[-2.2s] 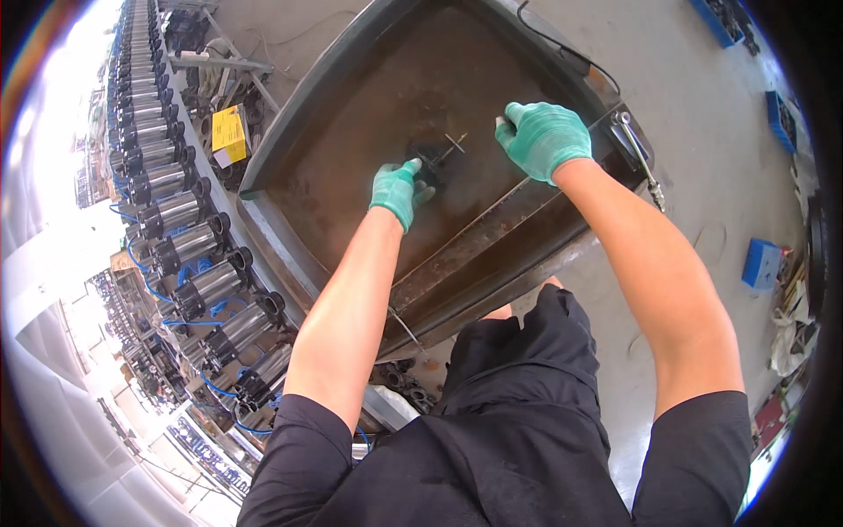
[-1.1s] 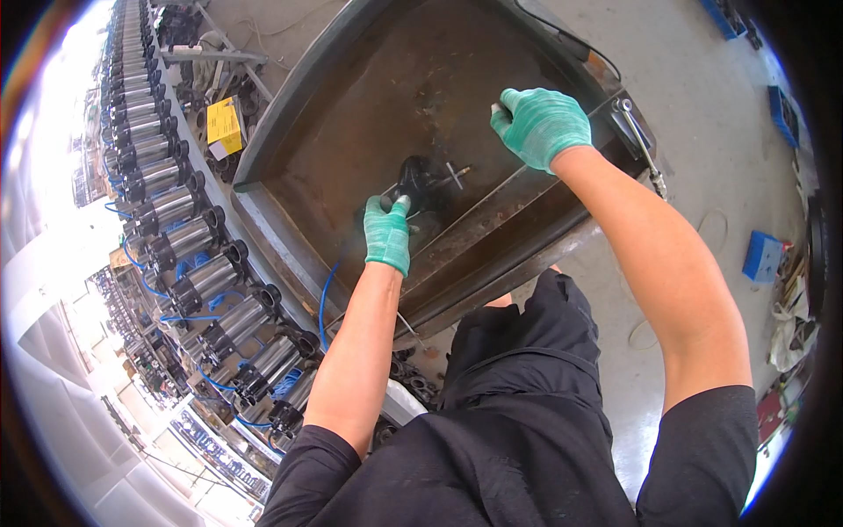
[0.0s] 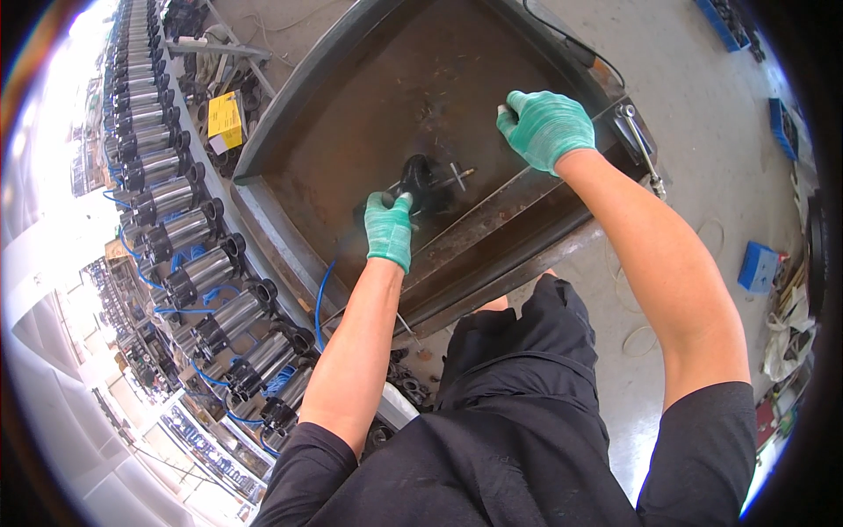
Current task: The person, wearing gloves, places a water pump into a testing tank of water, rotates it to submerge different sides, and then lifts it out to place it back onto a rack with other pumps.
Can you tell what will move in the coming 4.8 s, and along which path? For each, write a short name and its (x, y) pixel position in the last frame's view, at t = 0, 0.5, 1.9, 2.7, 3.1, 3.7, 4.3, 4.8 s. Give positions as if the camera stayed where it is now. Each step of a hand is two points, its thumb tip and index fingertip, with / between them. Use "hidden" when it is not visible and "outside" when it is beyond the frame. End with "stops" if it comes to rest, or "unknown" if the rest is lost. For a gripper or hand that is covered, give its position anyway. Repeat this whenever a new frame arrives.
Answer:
steel and black water pump with blue cable: (406, 188) (405, 186) (409, 313) (428, 305) (432, 296) (438, 294) stops
metal T-handle socket wrench: hidden hidden (341, 381) (358, 353) (363, 344) (363, 348) (365, 342) (360, 349)
left hand: (408, 193)/(397, 196) (408, 190)/(396, 194) (471, 289)/(448, 303) (370, 340)/(350, 324) (367, 325)/(361, 313) (383, 336)/(369, 315) (365, 320)/(368, 307) (375, 335)/(367, 318)
right hand: (507, 107)/(521, 113) (509, 105)/(525, 112) (507, 226)/(519, 241) (465, 253)/(467, 229) (460, 264)/(445, 256) (465, 260)/(452, 254) stops

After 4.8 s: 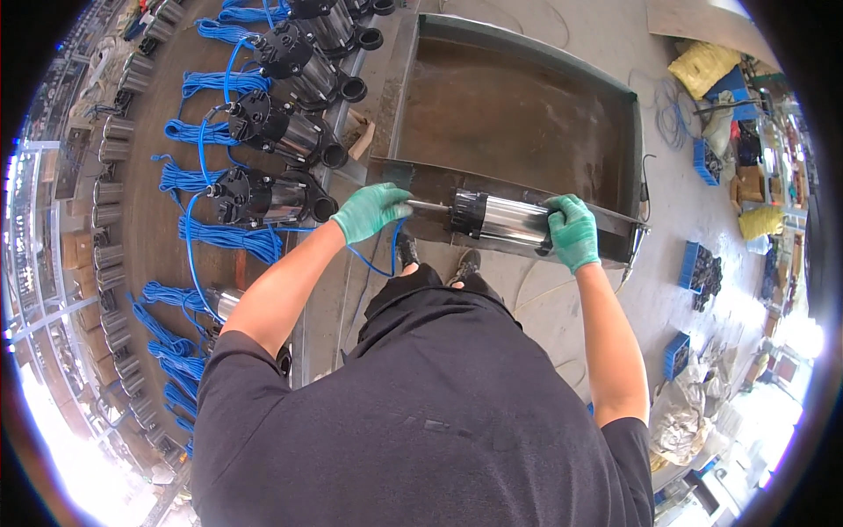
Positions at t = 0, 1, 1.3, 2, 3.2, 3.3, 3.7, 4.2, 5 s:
steel and black water pump with blue cable: (506, 220) (503, 220) (503, 219) (495, 213) (493, 211) (494, 212) (496, 211) (495, 213) (540, 224)
metal T-handle socket wrench: (421, 204) (390, 176) stops
left hand: (413, 210)/(409, 194) (374, 175)/(373, 165) (432, 210)/(427, 188) (456, 234)/(439, 188) (455, 233)/(437, 186) (456, 233)/(438, 187) (460, 231)/(442, 187) (382, 223)/(365, 205) (453, 219)/(445, 230)
right hand: (558, 213)/(551, 206) (555, 214)/(549, 206) (558, 200)/(555, 195) (553, 247)/(563, 238) (553, 247)/(547, 233) (554, 250)/(552, 236) (561, 231)/(559, 217) (566, 244)/(559, 221) (618, 253)/(620, 254)

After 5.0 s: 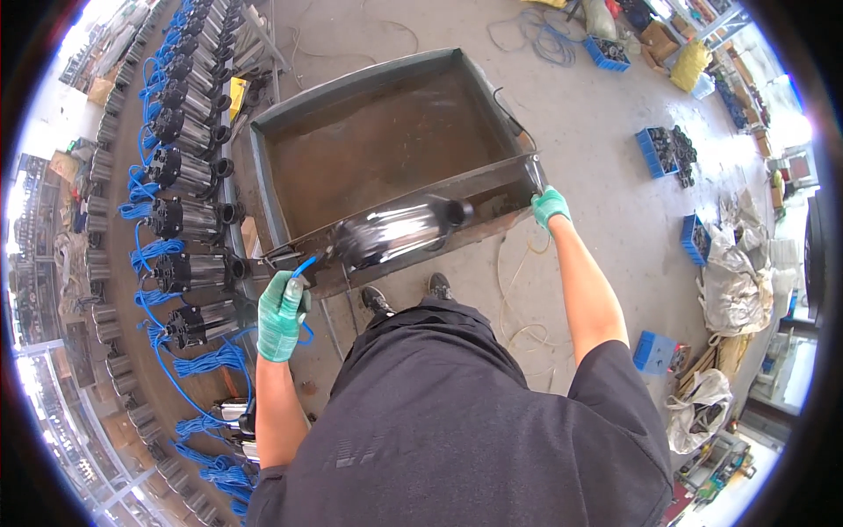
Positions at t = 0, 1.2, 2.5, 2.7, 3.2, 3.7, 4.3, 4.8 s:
steel and black water pump with blue cable: (398, 231) (458, 205) (403, 224) (374, 238) (394, 229) (350, 273) (224, 384) (229, 378)
left hand: (299, 277)/(307, 287) (391, 233)/(387, 241) (292, 243)/(308, 250) (273, 281)/(288, 286) (257, 350)/(253, 340) (239, 358)/(237, 357) (144, 388)/(135, 379) (191, 376)/(187, 374)
right hand: (535, 196)/(540, 195) (489, 196)/(488, 192) (454, 210)/(445, 199) (432, 204)/(418, 202) (422, 195)/(417, 182) (382, 251)/(372, 241) (225, 368)/(237, 362) (250, 328)/(256, 327)

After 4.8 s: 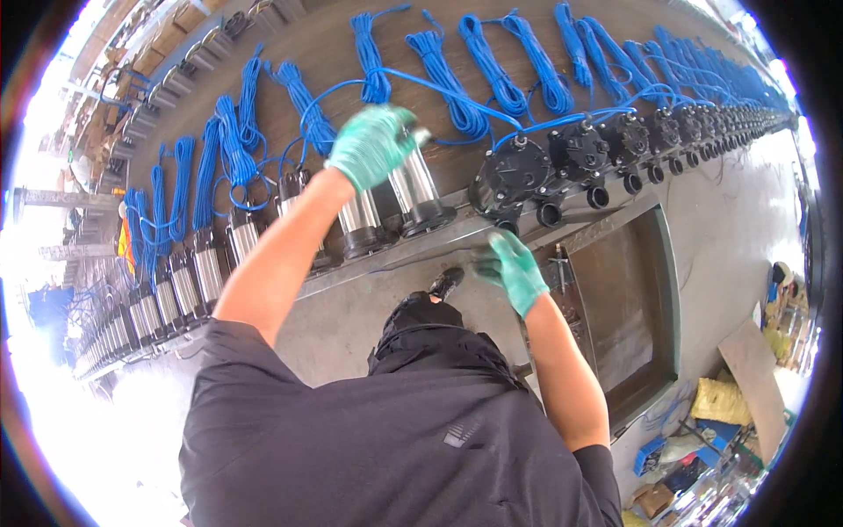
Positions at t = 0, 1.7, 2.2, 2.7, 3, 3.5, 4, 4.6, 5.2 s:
steel and black water pump with blue cable: (510, 182) (564, 357) (561, 350) stops
T-shaped metal air fitting with brass tip: hidden hidden hidden hidden (578, 414) (568, 398) (570, 404) (564, 396) (565, 399)
left hand: (420, 136)/(413, 120) (541, 285)/(519, 285) (544, 333)/(545, 301) stops
right hand: (494, 235)/(486, 232) (587, 391)/(592, 387) (568, 423)/(574, 426) (566, 438)/(562, 444) (575, 423)/(574, 417) (567, 401)/(569, 395) (588, 405)/(575, 402) (574, 398)/(564, 393) (582, 396)/(561, 397)

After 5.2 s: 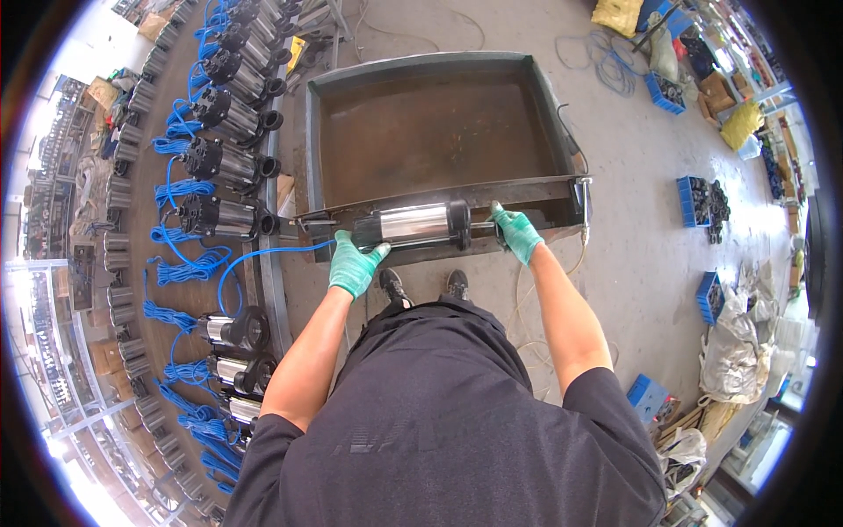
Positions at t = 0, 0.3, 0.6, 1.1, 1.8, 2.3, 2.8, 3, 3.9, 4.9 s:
steel and black water pump with blue cable: (412, 224) (412, 223) (411, 223) (410, 226) (400, 225) (387, 226) (378, 227) stops
T-shaped metal air fitting with brass tip: (490, 224) (489, 223) (488, 222) (487, 225) (481, 224) (467, 225) stops
left hand: (386, 246)/(357, 232) (384, 246)/(356, 230) (385, 246)/(357, 232) (385, 247)/(356, 234) (377, 246)/(350, 232) (364, 247)/(340, 235) (352, 246)/(332, 235) (352, 245)/(333, 232) (348, 251)/(332, 233) (352, 254)/(334, 236)
right hand: (492, 203)/(489, 227) (494, 208)/(484, 220) (493, 204)/(484, 217) (493, 209)/(483, 212) (486, 212)/(480, 220) (475, 214)/(474, 233) (475, 214)/(470, 223) (473, 225)/(470, 223) (474, 226)/(472, 223) (468, 216)/(467, 230)

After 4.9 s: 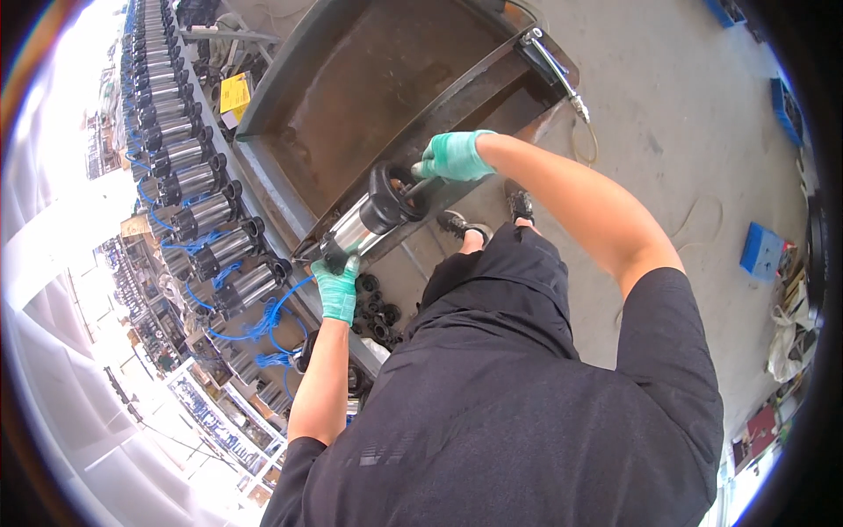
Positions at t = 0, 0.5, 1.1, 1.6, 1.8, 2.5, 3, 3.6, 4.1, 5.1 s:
steel and black water pump with blue cable: (366, 221) (366, 219) (372, 215) (373, 210) (376, 211) (377, 209) (383, 205) stops
T-shaped metal air fitting with brass tip: (420, 186) (424, 183) (427, 181) (432, 173) (425, 182) (426, 181) (442, 174) stops
chrome air chuck with hose: (555, 70) (555, 70) (555, 70) (555, 70) (555, 70) (555, 70) (565, 61) (521, 130) (490, 179) (572, 71)
left hand: (355, 257)/(334, 249) (358, 253)/(336, 246) (363, 249)/(340, 246) (364, 246)/(342, 243) (366, 246)/(343, 243) (367, 244)/(343, 240) stops
right hand: (418, 171)/(435, 179) (425, 157)/(430, 164) (441, 166)/(432, 154) (431, 153)/(441, 163) (456, 182)/(433, 162) (432, 173)/(437, 167) (574, 84)/(593, 73) (494, 102)/(489, 101) (476, 139)/(464, 147) (557, 51)/(562, 41)

